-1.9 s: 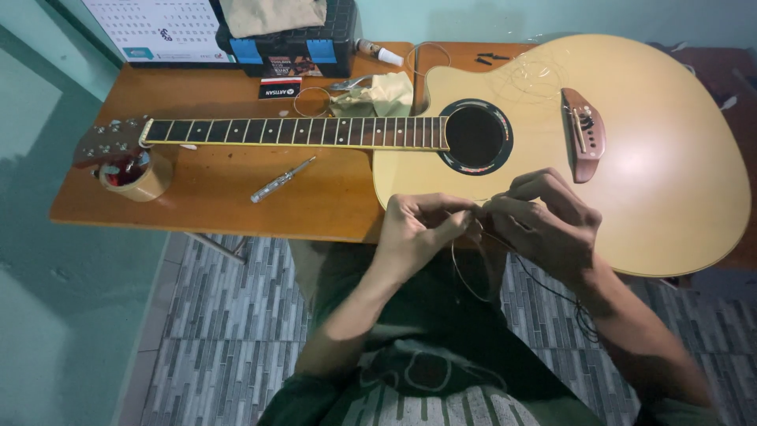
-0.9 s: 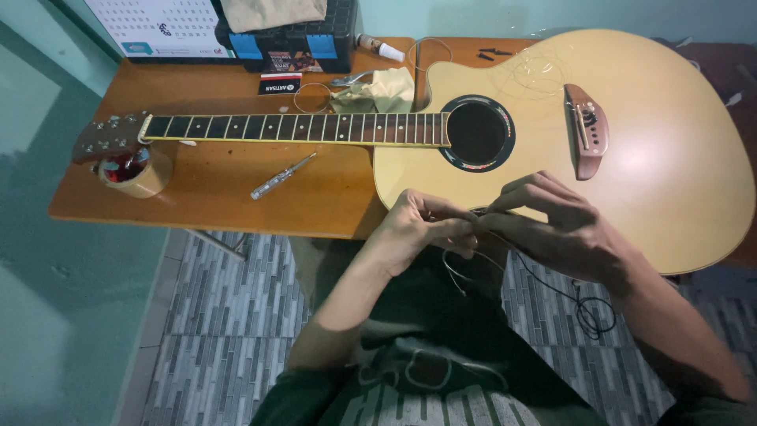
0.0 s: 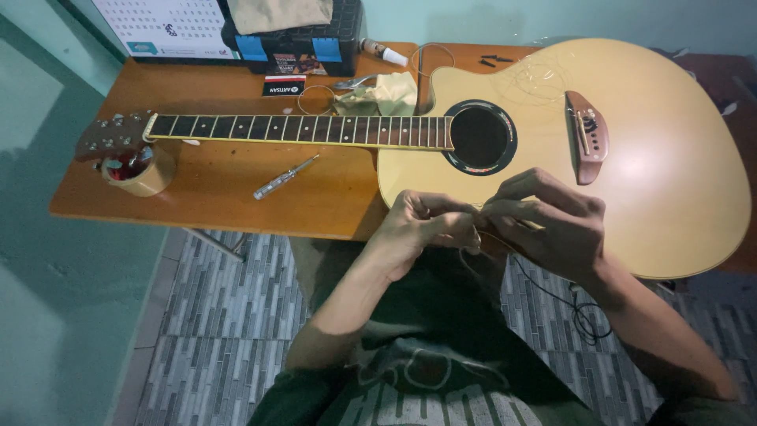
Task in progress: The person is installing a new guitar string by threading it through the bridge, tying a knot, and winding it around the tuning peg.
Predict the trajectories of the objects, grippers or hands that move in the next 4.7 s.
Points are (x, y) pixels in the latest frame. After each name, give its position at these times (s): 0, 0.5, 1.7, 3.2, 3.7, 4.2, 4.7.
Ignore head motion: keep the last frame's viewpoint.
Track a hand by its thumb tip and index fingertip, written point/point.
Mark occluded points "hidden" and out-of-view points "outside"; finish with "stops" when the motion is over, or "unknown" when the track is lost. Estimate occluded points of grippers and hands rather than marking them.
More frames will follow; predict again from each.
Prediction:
left hand: (471, 220)/(478, 208) (474, 234)/(483, 225) (471, 221)/(483, 218) (480, 220)/(492, 209) (477, 206)/(485, 208) (472, 221)/(482, 206) (479, 213)/(484, 199)
right hand: (486, 217)/(488, 214) (479, 228)/(479, 224) (480, 221)/(481, 216) (487, 215)/(487, 216) (485, 202)/(486, 203) (503, 193)/(501, 191) (485, 206)/(485, 206)

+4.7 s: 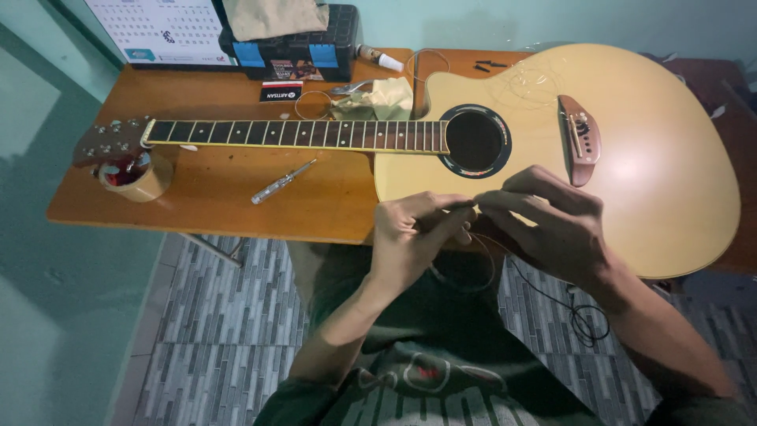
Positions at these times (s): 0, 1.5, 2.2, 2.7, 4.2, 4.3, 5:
coiled metal guitar string: (461, 256) (449, 261) (477, 260) (462, 263) (474, 238) stops
left hand: (475, 215)/(479, 201) (465, 211)/(470, 196) (474, 223)/(481, 207) (464, 221)/(468, 209) (492, 215)/(489, 201) (489, 229)/(494, 216) (498, 223)/(500, 208)
right hand: (481, 207)/(481, 207) (484, 225)/(488, 192) (490, 206)/(491, 199) (483, 225)/(483, 220) (491, 214)/(486, 215) (493, 217)/(487, 219) (502, 204)/(494, 208)

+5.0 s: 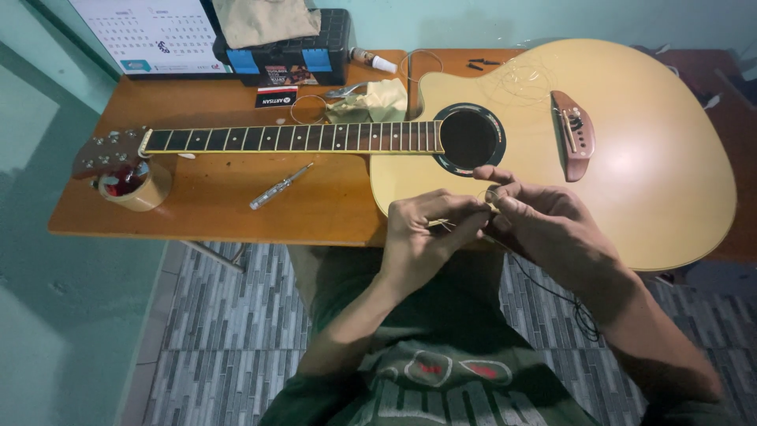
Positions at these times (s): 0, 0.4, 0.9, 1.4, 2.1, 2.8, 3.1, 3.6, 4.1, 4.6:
coiled metal guitar string: (468, 231) (480, 253) (460, 277) (468, 254) (463, 248) (482, 263) (486, 261) (484, 263) (478, 260) (477, 262)
left hand: (492, 220)/(494, 206) (480, 226)/(490, 215) (483, 226)/(486, 217) (481, 214)/(483, 204) (475, 214)/(477, 214) (482, 227)/(495, 222) (486, 232)/(500, 220) (486, 230)/(497, 220) (487, 222)/(499, 218) (476, 216)/(487, 213)
right hand: (495, 201)/(487, 206) (500, 206)/(503, 202) (508, 197)/(510, 216) (478, 216)/(481, 204) (503, 191)/(490, 179) (489, 206)/(489, 205) (485, 217)/(488, 207) (488, 220)/(493, 222) (487, 218)/(488, 220) (485, 206)/(487, 203)

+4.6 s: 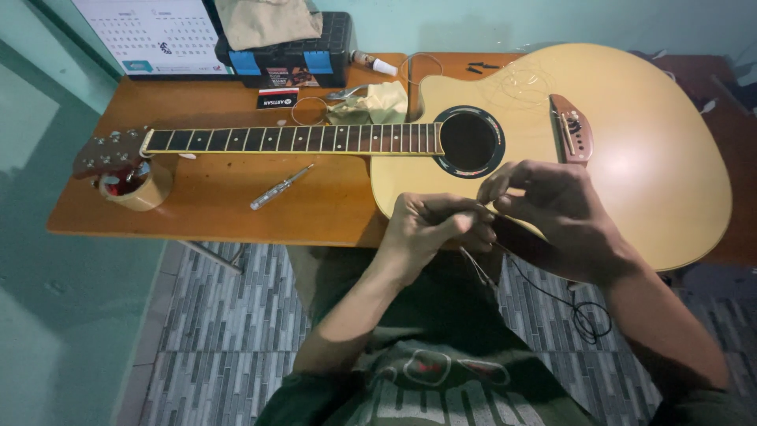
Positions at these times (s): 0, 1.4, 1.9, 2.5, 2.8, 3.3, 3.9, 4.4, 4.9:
coiled metal guitar string: (478, 263) (486, 251) (478, 252) (477, 267) (461, 281) (477, 284) (473, 279) (466, 292) (461, 268)
left hand: (477, 217)/(488, 213) (487, 230)/(500, 220) (484, 225)/(495, 221) (492, 229)/(504, 225) (482, 229)/(497, 223) (485, 234)/(499, 226) (482, 238)/(495, 231) (479, 238)/(496, 234) (490, 249)/(502, 236)
right hand: (486, 206)/(488, 204) (501, 241)/(499, 224) (499, 227)/(483, 224) (504, 241)/(494, 234) (487, 224)/(476, 218) (492, 217)/(494, 217) (489, 230)/(485, 230) (495, 241)/(484, 231) (484, 226)/(475, 226)

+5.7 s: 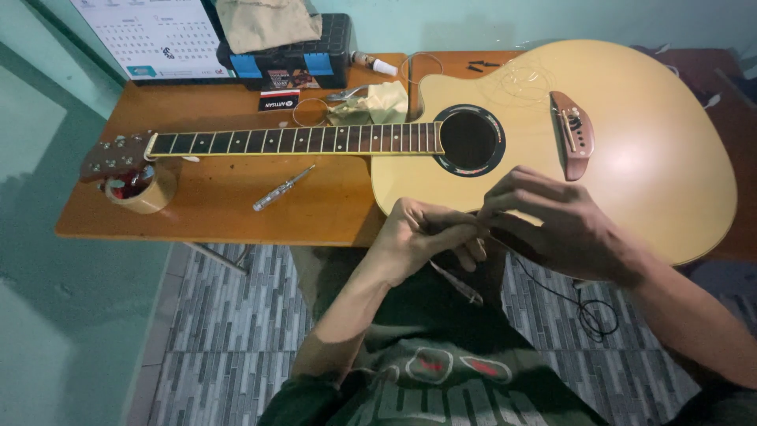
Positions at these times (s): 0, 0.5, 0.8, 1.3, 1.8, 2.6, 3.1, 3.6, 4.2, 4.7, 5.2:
coiled metal guitar string: (457, 275) (465, 273) (445, 263) (425, 291) (419, 282) (453, 261) (445, 278) (451, 283) (436, 240) (437, 220) (445, 224)
left hand: (477, 233)/(488, 226) (471, 228)/(482, 224) (479, 229)/(488, 222) (472, 234)/(486, 223) (474, 246)/(487, 242) (470, 226)/(478, 218) (480, 230)/(481, 238) (455, 249)/(475, 237) (451, 216)/(460, 198) (431, 203)/(454, 198) (446, 203)/(461, 195)
right hand: (483, 224)/(476, 221) (487, 220)/(481, 213) (484, 228)/(484, 222) (483, 225)/(481, 217) (501, 237)/(480, 241) (492, 224)/(482, 227) (503, 224)/(479, 221) (526, 179)/(534, 176) (477, 222)/(470, 207) (476, 215)/(465, 203) (482, 202)/(468, 194)

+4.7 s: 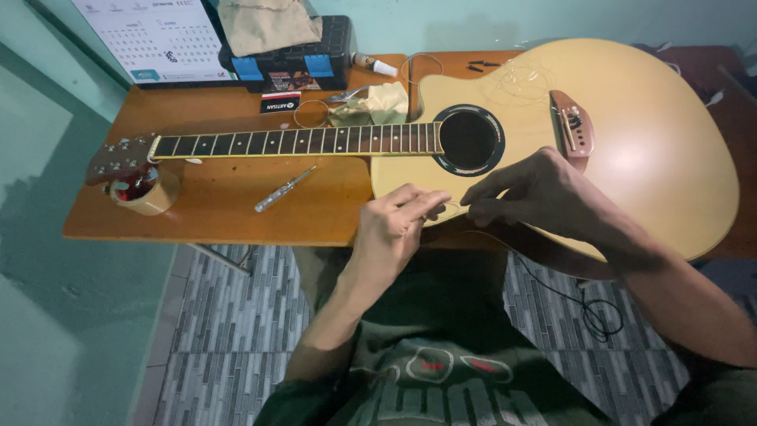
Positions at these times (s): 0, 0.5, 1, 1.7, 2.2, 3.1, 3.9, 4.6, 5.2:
coiled metal guitar string: (438, 220) (445, 224) (420, 226) (444, 255) (430, 248) (402, 240) (425, 249) (399, 253) (426, 258)
left hand: (431, 203)/(454, 198) (446, 203)/(461, 195) (412, 203)/(422, 199) (439, 209)/(439, 194) (430, 193)/(431, 185) (439, 177)/(445, 170) (447, 215)/(453, 201) (438, 201)/(449, 192) (431, 204)/(444, 198)
right hand: (476, 215)/(466, 203) (482, 202)/(468, 194) (486, 207)/(470, 194) (443, 196)/(440, 192) (431, 181)/(420, 172) (440, 164)/(423, 163) (439, 229)/(435, 216) (442, 206)/(434, 191) (449, 214)/(448, 186)

